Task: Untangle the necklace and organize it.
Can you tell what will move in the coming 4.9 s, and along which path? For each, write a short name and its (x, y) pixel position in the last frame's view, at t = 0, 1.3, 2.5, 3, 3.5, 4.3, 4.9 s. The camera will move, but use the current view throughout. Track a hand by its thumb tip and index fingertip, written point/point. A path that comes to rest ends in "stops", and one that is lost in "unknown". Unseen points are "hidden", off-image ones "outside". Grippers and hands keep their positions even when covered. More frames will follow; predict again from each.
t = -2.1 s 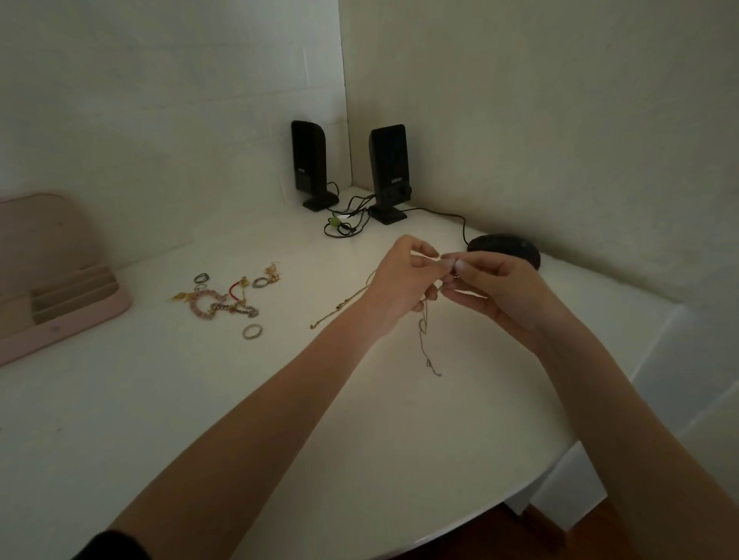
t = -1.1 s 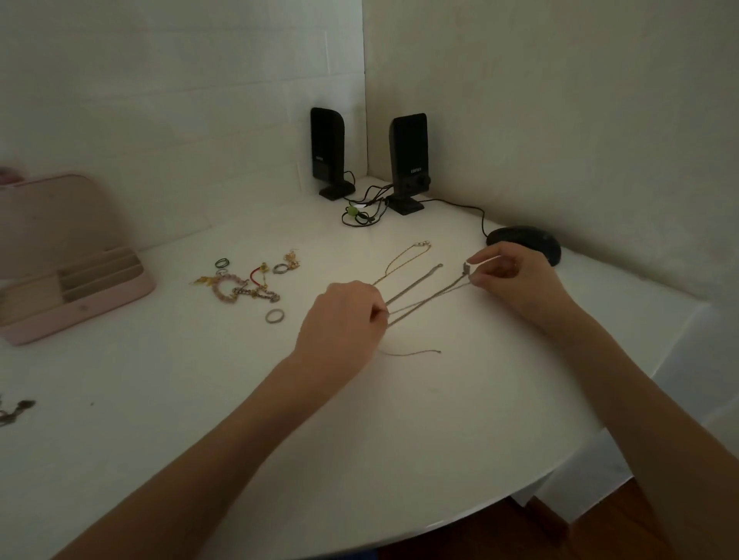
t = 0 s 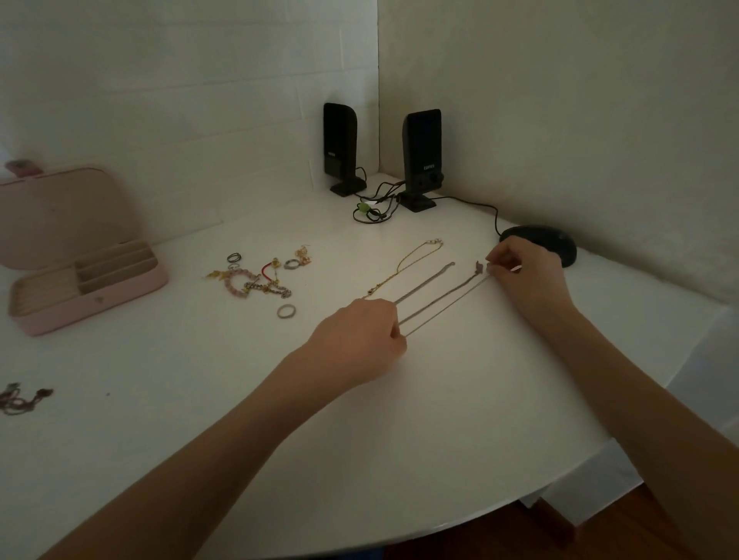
thin silver necklace with small pendant: (445, 308) (383, 343) stops
silver necklace with ring-shaped pendant: (17, 402) outside outside outside outside outside outside
tangled gold chain with cross pendant: (25, 401) outside outside outside outside outside outside
left hand: (397, 329)/(390, 339) outside/(4, 398) outside (15, 345)/(17, 363) outside outside (1, 319)/(1, 303)
right hand: (490, 265)/(489, 260) (75, 388)/(68, 356) (47, 328)/(30, 350) (104, 260)/(84, 268) (134, 265)/(124, 285) (90, 280)/(78, 291) (23, 351)/(28, 353)

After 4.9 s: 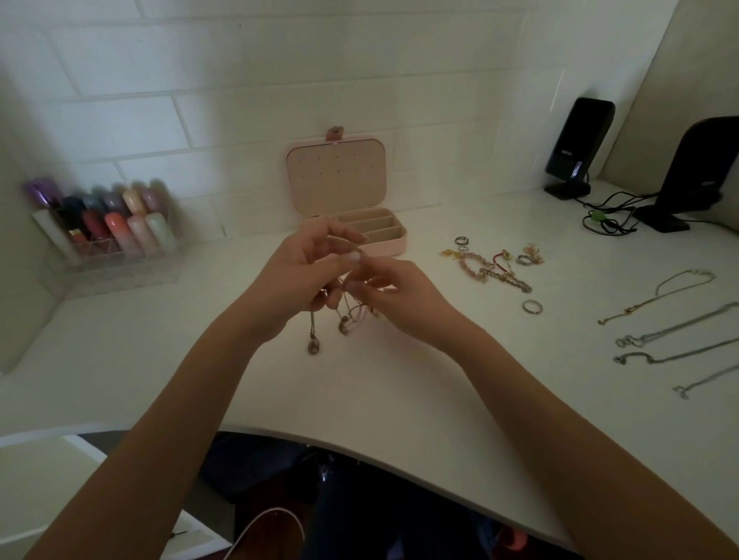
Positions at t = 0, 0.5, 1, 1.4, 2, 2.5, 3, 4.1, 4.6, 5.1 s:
silver necklace with ring-shaped pendant: (349, 314) (374, 279) (372, 291) (400, 273) (425, 250) (394, 260) (379, 280) (337, 290) (359, 264) (389, 262)
tangled gold chain with cross pendant: (323, 329) (347, 318) (328, 319) stops
left hand: (355, 255)/(361, 243) (303, 273)/(314, 277) (296, 267)/(290, 273) (397, 291)/(396, 299) (295, 243)/(309, 258) (276, 260)/(292, 273) (268, 262)/(284, 271) (295, 211)/(301, 227) (296, 202)/(299, 219) (378, 270)/(356, 284)
right hand: (347, 283)/(345, 285) (454, 224)/(447, 243) (440, 222)/(434, 243) (422, 216)/(410, 233) (439, 221)/(415, 224) (449, 206)/(436, 210) (423, 243)/(418, 230) (347, 299)/(341, 283) (389, 242)/(396, 274) (401, 238)/(402, 260)

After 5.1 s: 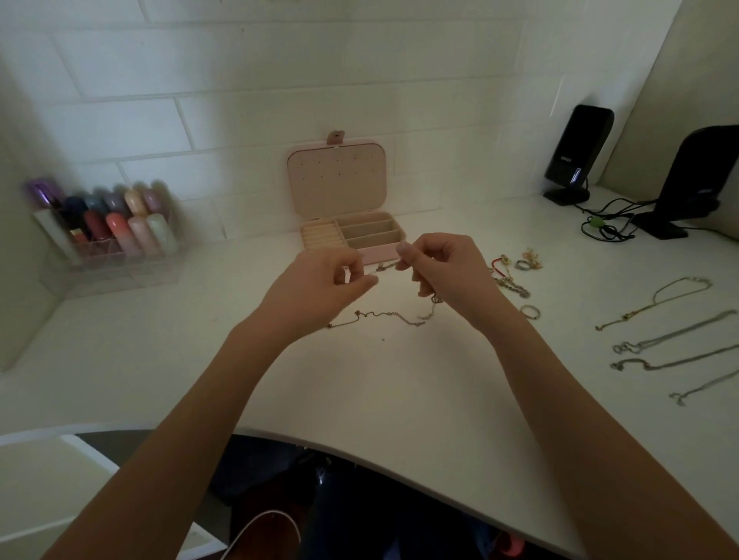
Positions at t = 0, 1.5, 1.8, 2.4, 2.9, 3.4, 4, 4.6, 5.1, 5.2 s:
silver necklace with ring-shaped pendant: (388, 266) (373, 279) (388, 280) (441, 294) (401, 288) (401, 226) (354, 280) (347, 257) (352, 278) (360, 282)
left hand: (376, 274)/(354, 288) (357, 238)/(343, 257) (355, 249)/(340, 267) (318, 246)/(317, 263) (410, 267)/(404, 265) (341, 252)/(351, 263) (340, 229)/(371, 236) (316, 256)/(343, 236) (345, 233)/(358, 218) (358, 240)/(372, 227)
right hand: (399, 242)/(400, 264) (370, 249)/(367, 245) (389, 246)/(383, 251) (454, 213)/(443, 227) (401, 228)/(399, 241) (469, 189)/(459, 205) (372, 261)/(379, 271) (428, 226)/(423, 248) (393, 268)/(388, 264) (378, 270)/(369, 245)

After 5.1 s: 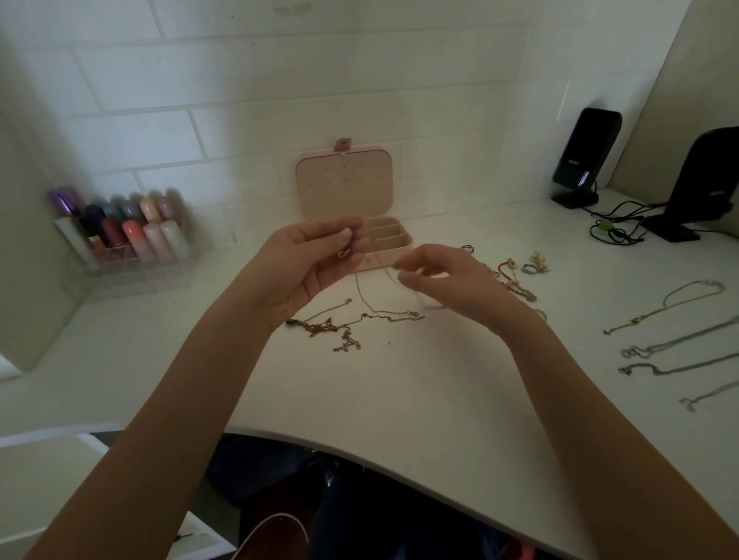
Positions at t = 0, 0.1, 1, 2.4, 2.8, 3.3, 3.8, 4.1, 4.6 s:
silver necklace with ring-shaped pendant: (358, 283) (366, 286) (452, 250) (444, 292) (430, 299) (465, 312) (475, 356) (478, 340) (580, 332)
left hand: (351, 238)/(364, 224) (364, 245)/(378, 232) (438, 254)/(453, 265) (399, 309)/(407, 311) (408, 281)/(428, 282) (434, 274)/(449, 256) (471, 284)/(499, 270) (461, 278)/(490, 263) (502, 289)/(527, 272)
right hand: (398, 272)/(394, 269) (384, 275)/(375, 250) (474, 226)/(458, 248) (530, 250)/(517, 265) (510, 288)/(503, 290) (437, 332)/(425, 344) (450, 343)/(442, 293) (490, 314)/(496, 323) (575, 320)/(568, 354)

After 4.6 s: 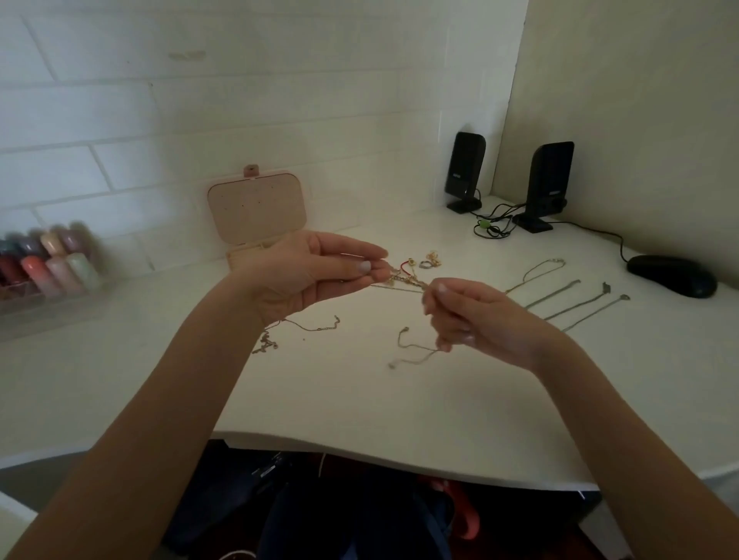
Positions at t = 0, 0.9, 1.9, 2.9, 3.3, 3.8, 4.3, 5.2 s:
silver necklace with ring-shaped pendant: (402, 289) (606, 327) (644, 336) (622, 340) (608, 345) (604, 342) (604, 342) hidden
tangled gold chain with cross pendant: (275, 333) (275, 333) (275, 333) (275, 333) (275, 333) (275, 333) (235, 332) (254, 319)
left hand: (366, 271)/(386, 257) (544, 350)/(545, 353) (640, 288)/(647, 266) (578, 367)/(574, 375) (559, 376)/(558, 365) (332, 327)/(346, 316) (211, 334)/(231, 321) (204, 305)/(208, 313)
right hand: (429, 290)/(425, 316) (632, 307)/(629, 311) (639, 286)/(625, 273) (648, 301)/(641, 297) (664, 287)/(659, 283) (412, 273)/(406, 265) (227, 334)/(235, 326) (264, 283)/(268, 284)

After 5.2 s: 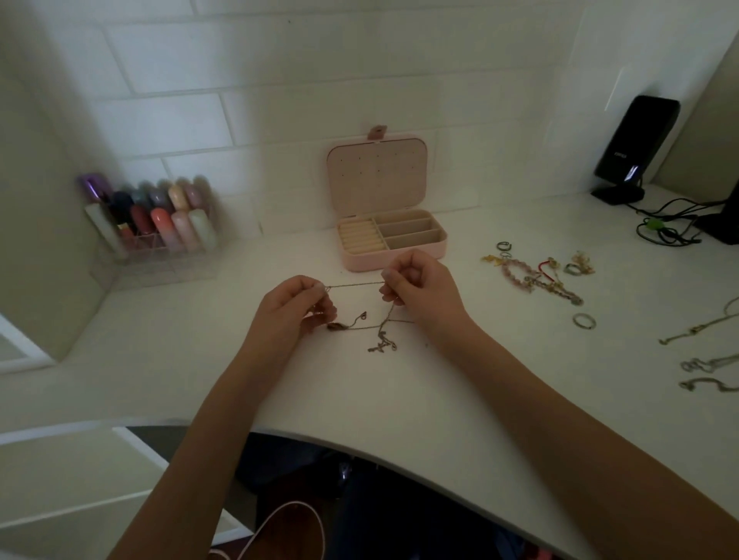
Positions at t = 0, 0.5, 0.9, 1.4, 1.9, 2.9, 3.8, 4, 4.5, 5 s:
tangled gold chain with cross pendant: (372, 312) (344, 322) (354, 313) (389, 323) (386, 325) (376, 316) (386, 307) (394, 307) (409, 294) (417, 279)
left hand: (321, 288)/(326, 298) (316, 274)/(327, 301) (313, 271)/(323, 297) (366, 325)/(368, 313) (355, 317)/(345, 324) (367, 313)/(365, 326) (326, 268)/(326, 292) (343, 279)/(347, 307) (355, 312)/(346, 325) (351, 310)/(365, 310)
right hand: (384, 271)/(390, 273) (360, 281)/(355, 273) (375, 269)/(368, 281) (406, 237)/(394, 241) (434, 274)/(435, 271) (375, 276)/(378, 280) (384, 273)/(374, 276) (402, 247)/(394, 259) (444, 205)/(431, 206) (465, 158)/(447, 160)

